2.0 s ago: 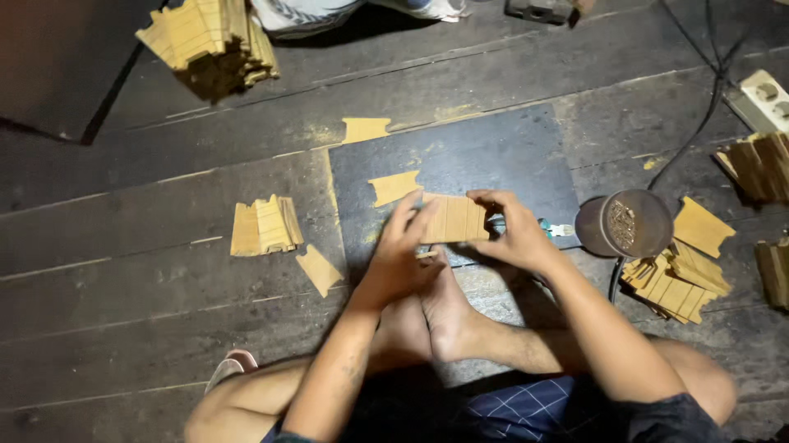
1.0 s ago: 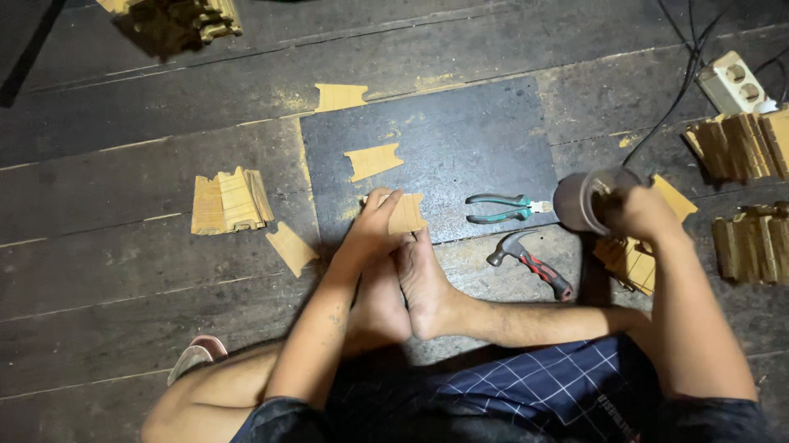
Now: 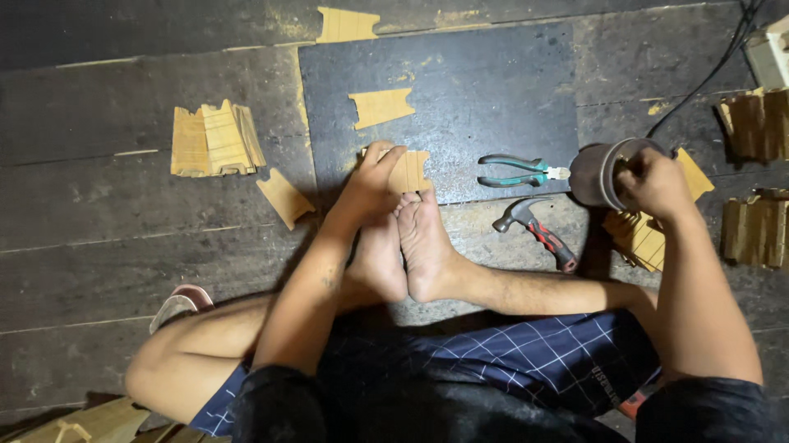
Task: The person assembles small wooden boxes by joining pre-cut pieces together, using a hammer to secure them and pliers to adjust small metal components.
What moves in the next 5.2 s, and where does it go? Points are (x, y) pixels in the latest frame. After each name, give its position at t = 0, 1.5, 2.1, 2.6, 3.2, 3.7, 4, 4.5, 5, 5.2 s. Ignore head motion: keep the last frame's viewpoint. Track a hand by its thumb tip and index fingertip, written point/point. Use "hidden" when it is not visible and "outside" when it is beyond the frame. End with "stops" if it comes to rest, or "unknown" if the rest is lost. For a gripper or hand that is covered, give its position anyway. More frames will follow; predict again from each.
claw hammer with red and black handle: (538, 230) (538, 230) (538, 230) (535, 228) (501, 225) (444, 215) (446, 215) (442, 213) (458, 226) (465, 223)
right hand: (626, 175)/(635, 174) (417, 191)/(416, 181) (415, 192)/(413, 178) (520, 248)/(545, 229) (500, 242)/(504, 215) (437, 232)/(442, 203) (442, 234)/(447, 207) (440, 234)/(445, 203) (445, 241)/(462, 219) (445, 241)/(457, 229)

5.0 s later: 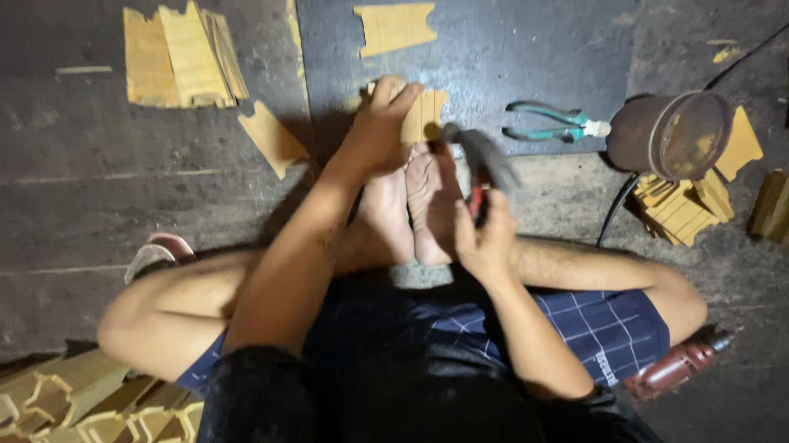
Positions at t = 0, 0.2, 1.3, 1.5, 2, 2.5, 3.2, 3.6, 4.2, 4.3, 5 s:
claw hammer with red and black handle: (478, 187) (488, 184) (460, 170) (457, 176) (453, 182) (470, 178) (510, 198) stops
left hand: (407, 145)/(425, 86) (409, 145)/(423, 85) (412, 136)/(429, 85) (409, 139)/(426, 84) (409, 142)/(422, 86) (409, 149)/(426, 89) (430, 148)/(432, 87) (397, 147)/(390, 48) (382, 143)/(380, 113) (384, 142)/(384, 124) (386, 132)/(386, 141)
right hand: (460, 203)/(483, 178) (461, 203)/(476, 190) (448, 196)/(465, 168) (450, 198)/(467, 177) (448, 199)/(459, 182) (464, 213)/(475, 181) (566, 179)/(582, 168) (563, 144)/(584, 95) (433, 156)/(455, 73) (434, 154)/(454, 74) (691, 145)/(681, 129)

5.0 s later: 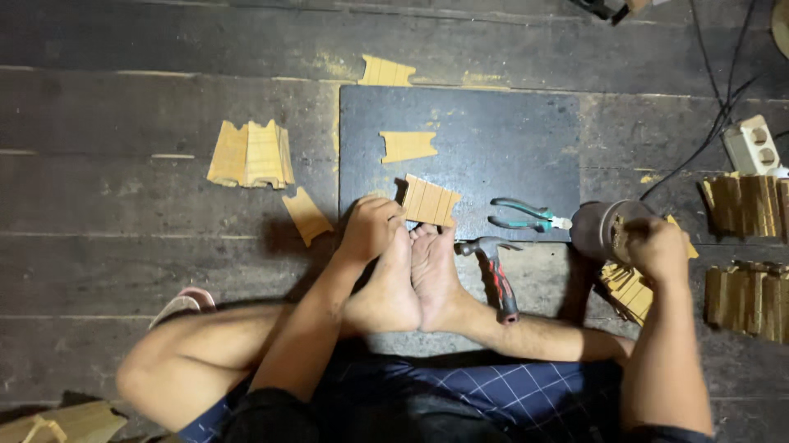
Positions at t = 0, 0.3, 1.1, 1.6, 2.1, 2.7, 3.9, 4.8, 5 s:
claw hammer with red and black handle: (497, 273) (497, 273) (497, 273) hidden hidden (492, 269) (448, 243) (438, 240) (456, 251)
right hand: (632, 240)/(623, 228) (627, 247)/(622, 246) (612, 222)/(614, 215) (417, 215)/(418, 215) (412, 217)/(417, 218) (482, 290)/(512, 262) (437, 263)/(449, 237) (431, 264)/(442, 246) (443, 267)/(457, 253)

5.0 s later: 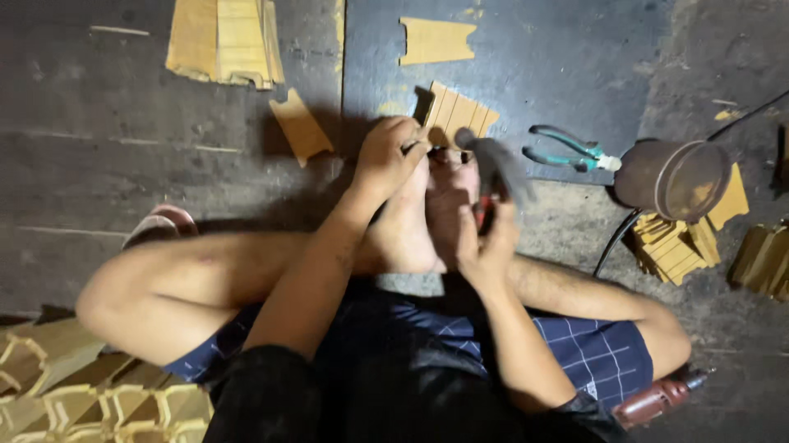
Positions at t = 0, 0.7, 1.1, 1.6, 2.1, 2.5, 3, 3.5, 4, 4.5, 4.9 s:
claw hammer with red and black handle: (488, 194) (487, 190) (487, 191) (481, 199) (484, 200) (492, 206) (480, 183) (487, 185) (499, 184) (507, 212) (529, 217)
left hand: (427, 148)/(418, 137) (427, 145)/(421, 133) (426, 149)/(420, 139) (424, 146)/(417, 142) (419, 146)/(420, 139) (420, 138)/(422, 129) (429, 122)/(424, 101) (431, 126)/(430, 108) (429, 125)/(426, 106) (444, 136)/(432, 91) (466, 160)/(486, 107)
right hand: (467, 210)/(486, 195) (459, 205)/(483, 185) (452, 205)/(468, 196) (455, 215)/(474, 205) (461, 215)/(481, 200) (470, 221)/(493, 203) (463, 207)/(476, 180) (465, 208)/(480, 181) (470, 213)/(482, 188) (492, 233)/(510, 204) (520, 238)/(541, 201)

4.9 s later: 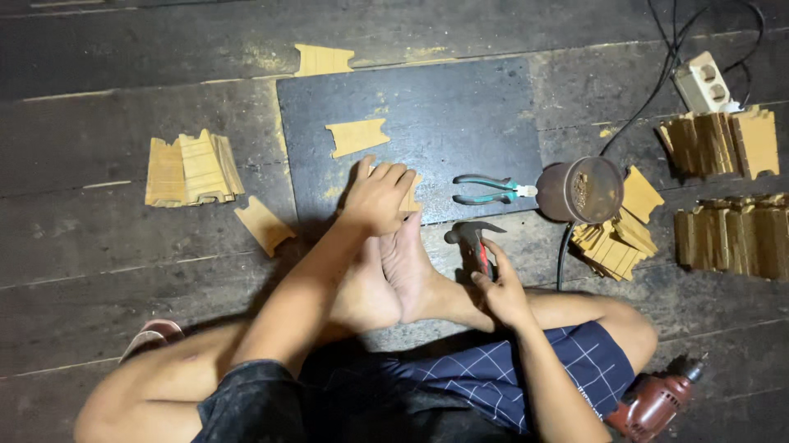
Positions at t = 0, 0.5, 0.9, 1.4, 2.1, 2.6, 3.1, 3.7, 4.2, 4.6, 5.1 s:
partly assembled wooden box: (394, 192) (430, 196) (502, 315) (520, 405) (508, 313) (388, 237) (374, 232) (333, 227) (319, 221) (291, 221) (284, 213)
flat notched wooden panel: (356, 135) (356, 135) (356, 135) (356, 135) (356, 135) (356, 135) (356, 135) (356, 135) (356, 135) (356, 135) (363, 153)
left hand: (408, 218)/(411, 173) (432, 231)/(447, 173) (504, 346)/(510, 274) (485, 342)/(486, 285) (493, 346)/(487, 258) (387, 286)/(350, 206) (372, 266)/(335, 211) (338, 261)/(302, 224) (320, 238)/(286, 206) (328, 243)/(253, 205) (326, 232)/(279, 214)
right hand: (475, 273)/(482, 237) (471, 276)/(491, 230) (515, 334)/(499, 320) outside/(544, 413) (515, 344)/(521, 342) (666, 215)/(674, 185) (630, 217)/(650, 179) (637, 214)/(638, 205) (638, 203)/(646, 197) (429, 190)/(401, 184) (366, 161)/(340, 142)

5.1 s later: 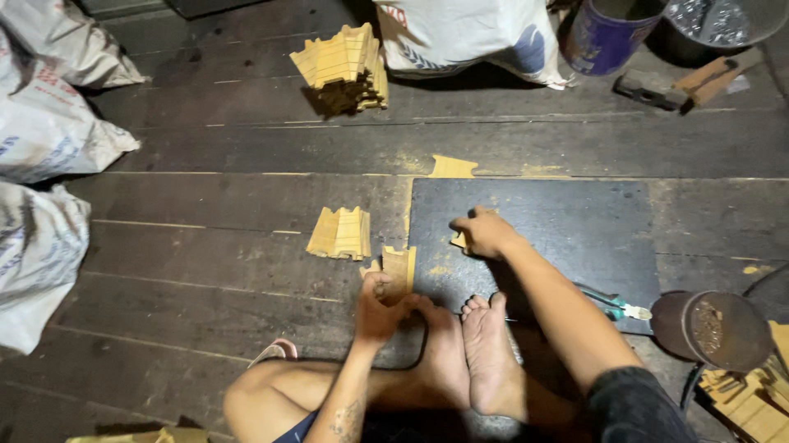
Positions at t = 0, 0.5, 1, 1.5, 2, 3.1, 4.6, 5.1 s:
partly assembled wooden box: (393, 273) (463, 245) (464, 247) (479, 263) (485, 271) stops
flat notched wooden panel: (469, 239) (483, 280) (486, 282) (492, 288) hidden hidden hidden hidden
left hand: (422, 296)/(389, 274) (463, 271)/(456, 241) (463, 275)/(455, 237) (473, 288)/(482, 252) (469, 295)/(486, 263) (459, 290)/(453, 279) (475, 296)/(487, 255) (469, 291)/(486, 255)
right hand: (470, 245)/(451, 226) (497, 283)/(496, 276) (503, 283)/(508, 265) (488, 292)/(497, 277) (498, 297)/(508, 292) (502, 297)/(507, 290) (726, 326)/(729, 326) (723, 326)/(725, 322)

